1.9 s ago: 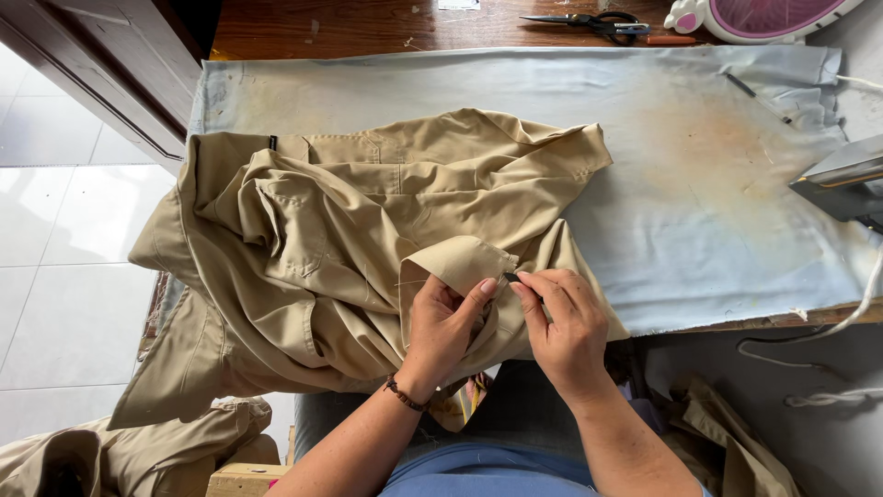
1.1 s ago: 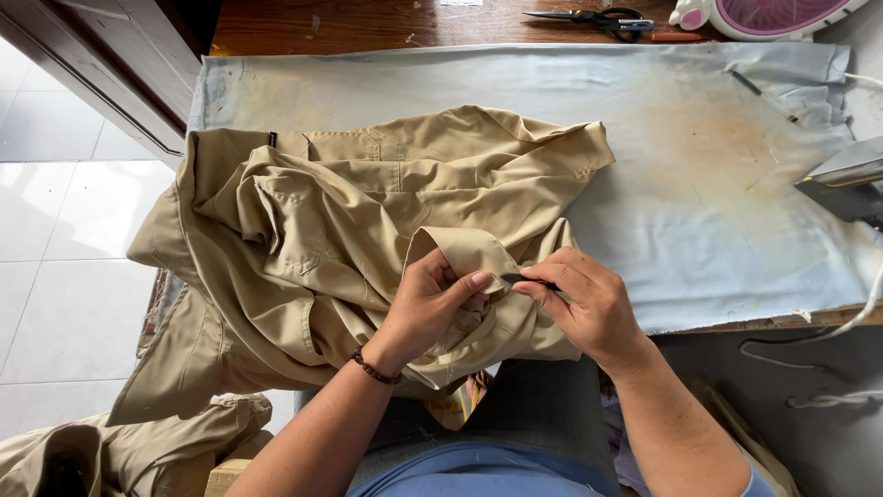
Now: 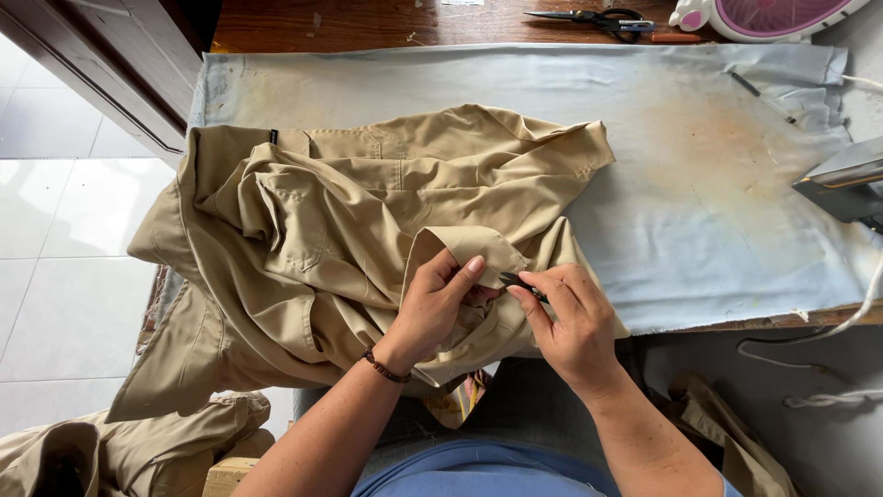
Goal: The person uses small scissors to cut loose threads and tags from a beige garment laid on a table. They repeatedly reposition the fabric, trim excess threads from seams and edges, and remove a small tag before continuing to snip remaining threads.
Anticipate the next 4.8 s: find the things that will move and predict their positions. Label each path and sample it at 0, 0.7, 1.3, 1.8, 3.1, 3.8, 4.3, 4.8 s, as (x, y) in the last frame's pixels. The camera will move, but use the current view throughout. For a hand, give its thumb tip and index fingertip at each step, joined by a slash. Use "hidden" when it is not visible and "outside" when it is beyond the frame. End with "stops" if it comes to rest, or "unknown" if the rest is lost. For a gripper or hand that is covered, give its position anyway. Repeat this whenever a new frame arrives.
beige long-sleeved shirt: (373, 253) (374, 251) (371, 251) (371, 252) (384, 253) (388, 250) stops
small black thread snips: (526, 287) (569, 280) (541, 285) (544, 284) (665, 242) (719, 231) (609, 247) (598, 257)
left hand: (482, 259)/(491, 267) (495, 274)/(486, 268) (504, 279)/(493, 271) (500, 275)/(491, 265) (383, 277)/(381, 270) (389, 283)/(388, 278) (386, 281)/(385, 280) (504, 272)/(507, 225)
right hand: (514, 287)/(522, 273) (545, 265)/(528, 265) (528, 282)/(532, 270) (526, 282)/(536, 268) (635, 210)/(639, 215) (675, 215)/(722, 203) (588, 237)/(591, 238) (575, 258)/(586, 246)

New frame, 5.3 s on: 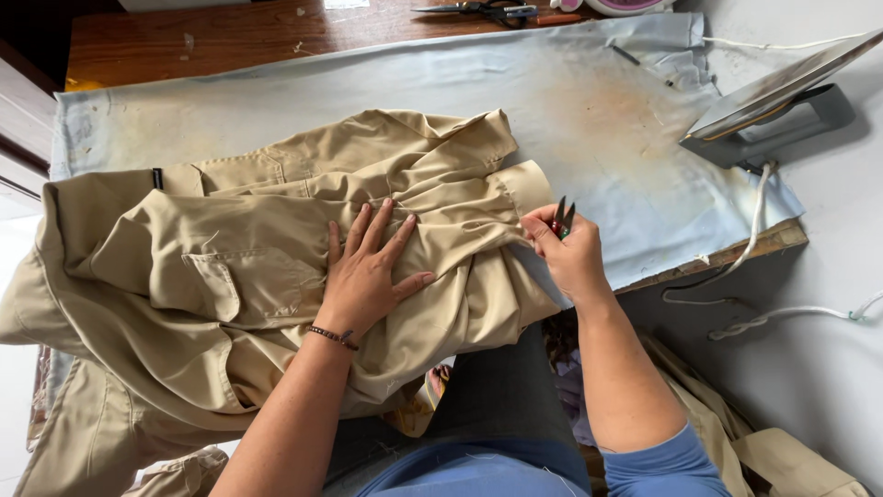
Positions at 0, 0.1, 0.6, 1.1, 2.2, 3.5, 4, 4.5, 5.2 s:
beige long-sleeved shirt: (310, 269) (309, 268) (311, 263) (304, 264) (307, 261) (302, 260) (306, 271) (314, 266) (282, 274)
small black thread snips: (561, 225) (578, 211) (593, 228) (561, 263) (549, 214) (431, 203) (466, 180) (435, 211) (330, 282)
left hand: (435, 280)/(413, 218) (434, 278)/(413, 217) (546, 248)/(538, 243) (535, 242)/(529, 246) (504, 271)/(502, 272) (416, 284)/(404, 255) (366, 321)/(366, 318) (302, 278)/(301, 281) (310, 355)/(313, 352)
right hand: (522, 215)/(525, 226) (539, 205)/(541, 211) (552, 217)/(555, 225) (550, 265)/(552, 254) (525, 207)/(525, 201) (401, 222)/(410, 192) (427, 186)/(429, 190) (401, 223)/(405, 226) (317, 291)/(322, 280)

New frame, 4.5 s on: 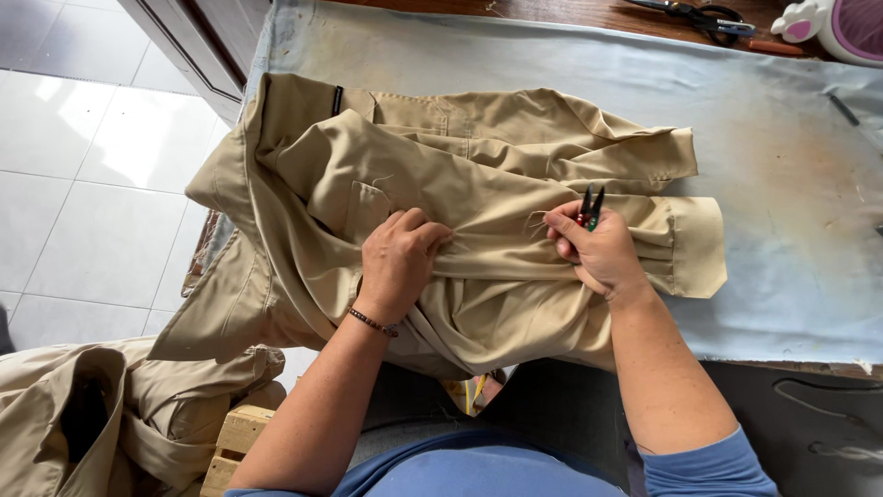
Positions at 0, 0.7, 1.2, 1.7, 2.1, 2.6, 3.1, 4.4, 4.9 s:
beige long-sleeved shirt: (455, 228) (439, 227) (443, 241) (442, 229) (443, 226) (439, 229) (443, 228) (437, 229) (445, 231)
small black thread snips: (589, 214) (471, 248) (714, 226) (602, 246) (510, 262) (509, 262) (513, 263) (446, 205) (473, 206)
left hand: (445, 235)/(443, 237) (448, 312)/(451, 310) (393, 238)/(366, 233) (447, 245)/(438, 253) (453, 236)/(437, 236) (404, 230)/(396, 201) (433, 196)/(430, 194) (410, 210)/(388, 186) (411, 203)/(408, 203)
right hand: (549, 214)/(550, 218) (457, 253)/(464, 243) (652, 228)/(707, 220) unknown

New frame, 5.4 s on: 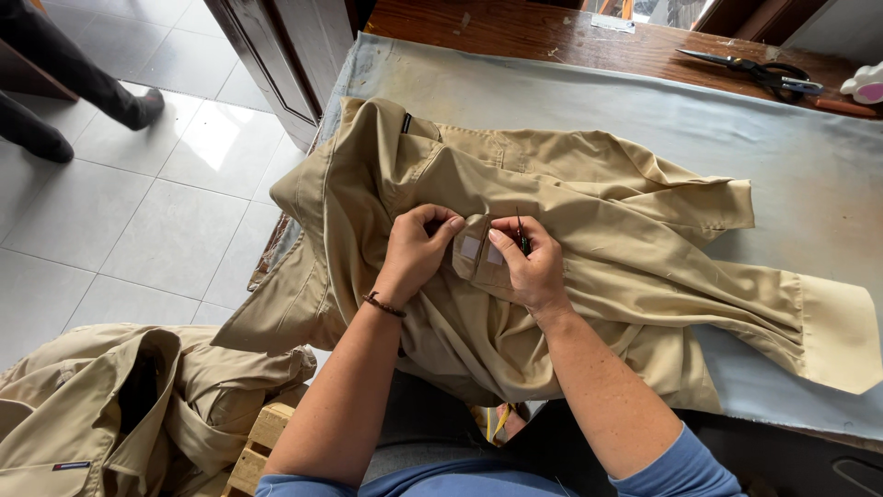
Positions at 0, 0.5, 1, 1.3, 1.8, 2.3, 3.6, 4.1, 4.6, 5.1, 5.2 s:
beige long-sleeved shirt: (494, 254) (494, 254) (493, 256) (489, 255) (484, 251) (485, 251) (486, 254) (481, 259) (471, 251) (495, 239) (496, 238)
small black thread snips: (523, 240) (512, 241) (511, 257) (517, 263) (537, 251) (558, 249) (602, 279) (557, 328) (606, 212) (583, 274) (579, 286)
left hand: (461, 219)/(458, 222) (428, 212)/(437, 229) (452, 234)/(443, 218) (451, 234)/(443, 216) (448, 242)/(458, 239) (486, 282)/(477, 288) (485, 288)/(487, 273) (462, 315)/(468, 302) (340, 237)/(296, 190) (372, 242)/(336, 196) (372, 240)/(339, 196)
right hand: (491, 229)/(494, 223) (479, 237)/(491, 220) (476, 244)/(481, 237) (481, 253)/(487, 245) (508, 246)/(506, 258) (524, 241)/(522, 250) (576, 266)/(575, 257) (518, 324)/(528, 342) (572, 208)/(590, 202) (562, 257)/(567, 243) (564, 269)/(566, 263)

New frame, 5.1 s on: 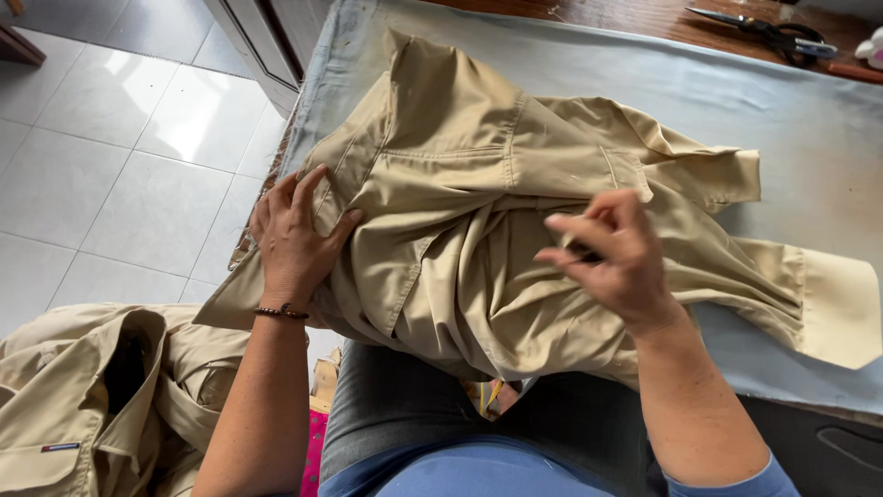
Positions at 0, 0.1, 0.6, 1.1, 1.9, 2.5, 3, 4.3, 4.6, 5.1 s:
beige long-sleeved shirt: (490, 214) (491, 213) (485, 214) (488, 222) (530, 196) (532, 191) (537, 203) (537, 187) (539, 185) (527, 192)
small black thread snips: (582, 250) (578, 262) (615, 254) (620, 346) (619, 307) (618, 275) (625, 261) (666, 268) (657, 286) (545, 268)
left hand: (360, 218)/(320, 169) (360, 216)/(323, 170) (351, 216)/(324, 172) (429, 283)/(436, 238) outside (471, 212)/(485, 184) (521, 150)/(525, 145) (462, 130)/(480, 95) (474, 238)/(428, 192) (448, 253)/(462, 245)
right hand: (561, 232)/(567, 217) (563, 245)/(565, 239) (605, 266)/(614, 247) (585, 360)/(581, 326) (739, 83)/(712, 46) (588, 285)/(590, 277) (572, 290)/(583, 273) (615, 246)/(632, 232) (608, 259)/(617, 244) (496, 275)/(514, 253)

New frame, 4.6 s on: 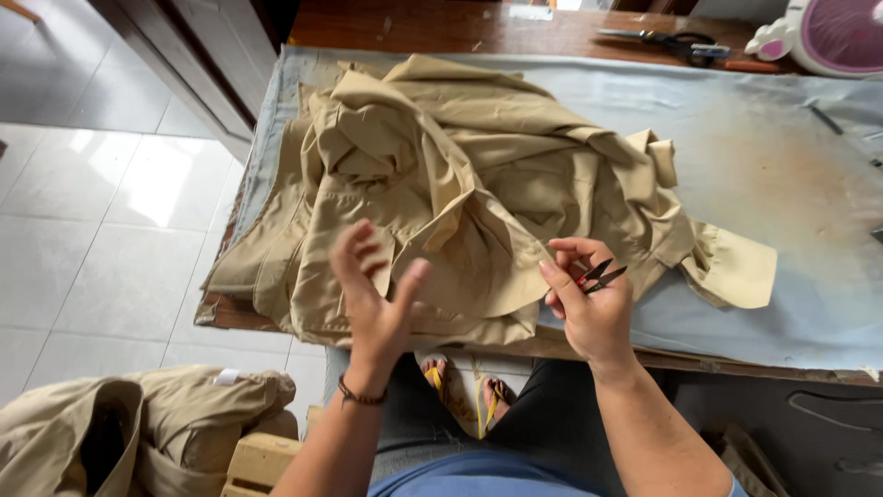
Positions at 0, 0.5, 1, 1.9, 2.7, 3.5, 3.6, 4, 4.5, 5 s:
small black thread snips: (595, 279) (495, 276) (502, 288) (490, 309) (487, 308) (538, 328) (525, 326) (525, 323) (568, 286) (554, 314)
left hand: (420, 256)/(373, 219) (405, 275)/(419, 265) (426, 280)/(431, 274) (425, 291)/(433, 290) (439, 305)/(443, 303) (437, 308)/(443, 306) (439, 304)/(446, 303) (463, 312)/(462, 300) (493, 297)/(501, 298) (507, 292)/(517, 304)
right hand: (548, 260)/(554, 245) (450, 289)/(466, 266) (472, 276)/(473, 285) (490, 315)/(494, 294) (491, 312)/(495, 299) (499, 317)/(502, 341) (475, 315)/(488, 309) (483, 306)/(488, 304) (528, 264)/(525, 269) (520, 275)/(522, 276)

